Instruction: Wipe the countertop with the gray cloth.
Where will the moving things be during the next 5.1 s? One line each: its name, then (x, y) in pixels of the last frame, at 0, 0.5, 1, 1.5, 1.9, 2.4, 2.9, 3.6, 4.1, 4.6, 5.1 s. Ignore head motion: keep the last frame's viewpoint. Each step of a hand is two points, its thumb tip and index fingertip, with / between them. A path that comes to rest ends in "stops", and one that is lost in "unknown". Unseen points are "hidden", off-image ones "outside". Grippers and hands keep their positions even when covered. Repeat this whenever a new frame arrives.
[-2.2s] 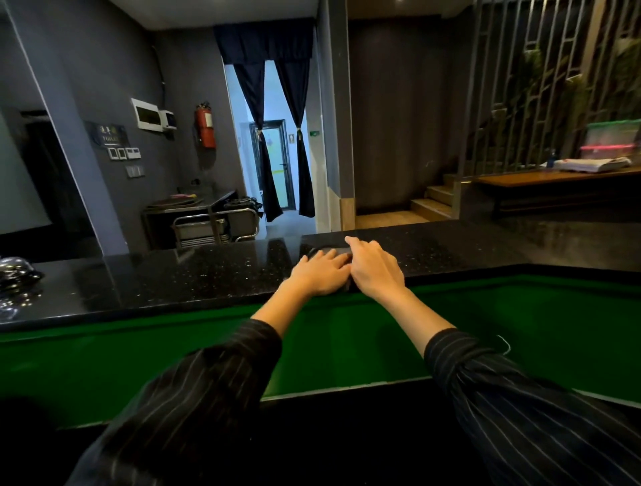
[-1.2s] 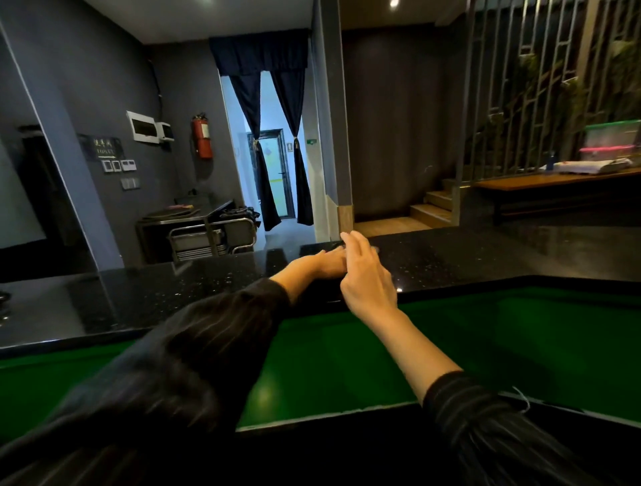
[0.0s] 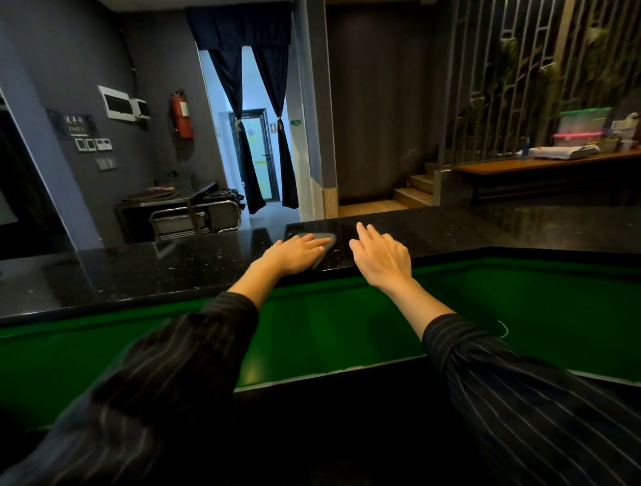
gray cloth: (314, 248) (346, 257) (350, 234) (383, 248) (334, 235) (329, 226) (237, 254) (105, 272) (197, 244) (30, 286) (26, 274)
left hand: (325, 245)/(331, 237) (271, 257)/(278, 249) (268, 252)/(273, 245) (265, 256)/(270, 249) (269, 256)/(273, 246) (202, 271)/(211, 262) (194, 291)/(206, 273) (32, 351)/(49, 293) (17, 365)/(36, 306) outside outside
right hand: (356, 238)/(363, 221) (291, 256)/(317, 246) (315, 239)/(325, 227) (361, 250)/(366, 247) (303, 241)/(315, 230) (301, 233)/(319, 222) (223, 261)/(221, 250) (76, 286)/(95, 273) (162, 250)/(193, 238) (12, 301)/(18, 284) outside/(5, 270)

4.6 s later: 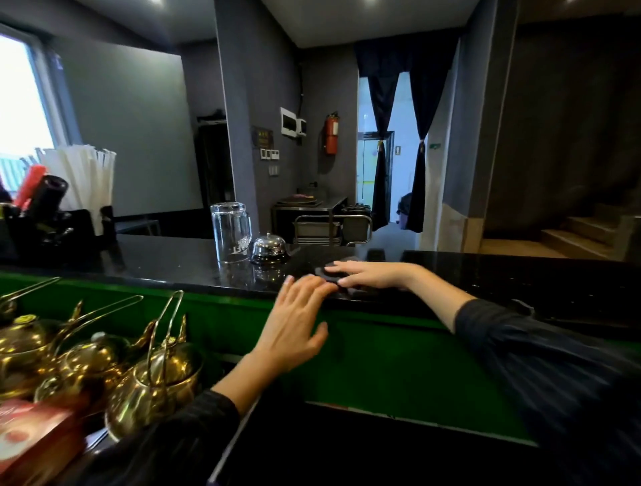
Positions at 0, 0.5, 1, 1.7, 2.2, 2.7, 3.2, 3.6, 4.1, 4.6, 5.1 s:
gray cloth: (346, 274) (327, 261) (369, 267) (329, 274) (305, 292) (510, 301) (604, 311) outside (583, 265) (597, 300) (502, 305)
left hand: (326, 325)/(331, 281) (298, 304)/(290, 278) (299, 298)/(288, 275) (280, 317)/(262, 271) (271, 317)/(258, 271) (443, 336)/(422, 289) (597, 345)/(555, 273) outside/(601, 292) outside/(598, 289) (593, 303)/(586, 293) (515, 272)/(501, 306)
right hand: (339, 284)/(329, 270) (299, 264)/(306, 254) (349, 269)/(354, 258) (304, 276)/(311, 263) (285, 297)/(283, 273) (493, 302)/(482, 282) (587, 309)/(564, 289) outside (562, 268)/(558, 258) (597, 305)/(566, 287) (526, 339)/(506, 301)

